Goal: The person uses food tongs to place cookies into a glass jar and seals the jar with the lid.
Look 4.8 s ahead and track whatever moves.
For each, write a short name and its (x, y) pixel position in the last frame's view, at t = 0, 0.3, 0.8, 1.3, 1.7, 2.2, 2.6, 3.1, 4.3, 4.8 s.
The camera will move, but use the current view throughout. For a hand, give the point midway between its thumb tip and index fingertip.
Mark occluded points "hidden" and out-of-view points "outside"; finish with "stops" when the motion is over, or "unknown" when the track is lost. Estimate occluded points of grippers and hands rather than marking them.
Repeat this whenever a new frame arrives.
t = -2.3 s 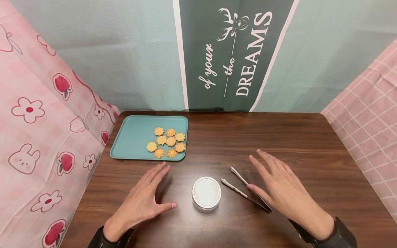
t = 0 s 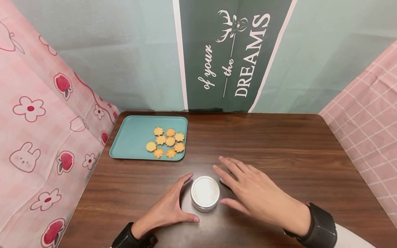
left hand: (199, 198) (202, 196) (205, 197) (208, 198) (211, 198) stops
right hand: (222, 187) (218, 187) (214, 189) (205, 195) (201, 198) (199, 199) (201, 198) (202, 199) (204, 201) (207, 204)

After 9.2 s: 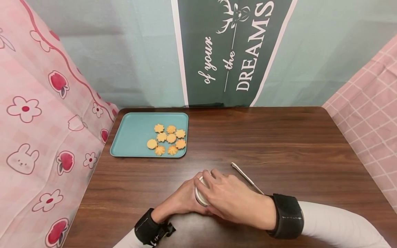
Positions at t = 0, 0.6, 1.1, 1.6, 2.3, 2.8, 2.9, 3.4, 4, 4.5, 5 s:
clear glass jar: (203, 202) (204, 202) (205, 202) (206, 202) (206, 203) (208, 198) (207, 196) (209, 192) (209, 192) (207, 190) (206, 189)
round white jar lid: (208, 189) (208, 190) (209, 189) (209, 189) (208, 188) (214, 186) (216, 185) (232, 179) (241, 186) (240, 196) (238, 206)
right hand: (205, 198) (209, 201) (210, 201) (211, 201) (212, 201) (216, 195) (218, 194) (233, 189) (242, 194) (241, 204) (239, 216)

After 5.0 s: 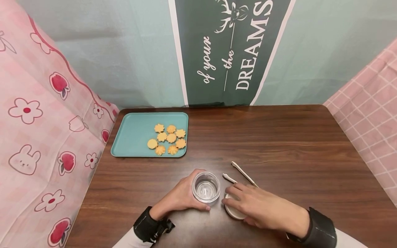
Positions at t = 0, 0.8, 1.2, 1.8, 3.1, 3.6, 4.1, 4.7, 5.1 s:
clear glass jar: (206, 188) (204, 187) (204, 187) (204, 186) (169, 172) (160, 171) stops
round white jar lid: (238, 205) (236, 212) stops
metal food tongs: (241, 179) (241, 179) (241, 179) (241, 179) (241, 179) (241, 179) (241, 179) (241, 179) (252, 184)
right hand: (239, 214) (237, 223) (235, 222) (242, 189) (259, 185) (259, 188) (257, 188) stops

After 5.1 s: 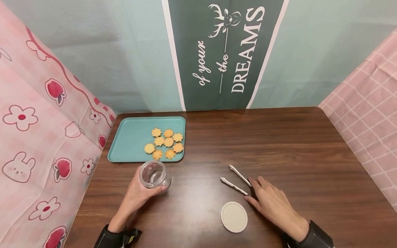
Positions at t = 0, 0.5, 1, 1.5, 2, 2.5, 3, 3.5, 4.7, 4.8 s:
metal food tongs: (244, 187) (243, 187) (243, 185) (243, 183) (245, 177) (244, 169) (240, 160) (229, 155) (205, 151) (203, 151)
right hand: (253, 191) (253, 191) (255, 192) (256, 189) (258, 185) (258, 178) (253, 168) (243, 161) (216, 153) (215, 152)

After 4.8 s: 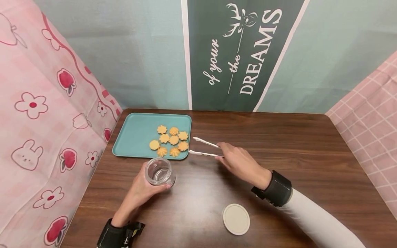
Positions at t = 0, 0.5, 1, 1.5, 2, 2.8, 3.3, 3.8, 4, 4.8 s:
metal food tongs: (213, 150) (208, 149) (203, 149) (203, 149) (202, 149) (201, 149) (201, 149) (201, 149) (200, 149) (201, 145)
right hand: (222, 153) (215, 152) (210, 151) (209, 151) (208, 151) (207, 152) (207, 152) (207, 152) (208, 152) (208, 148)

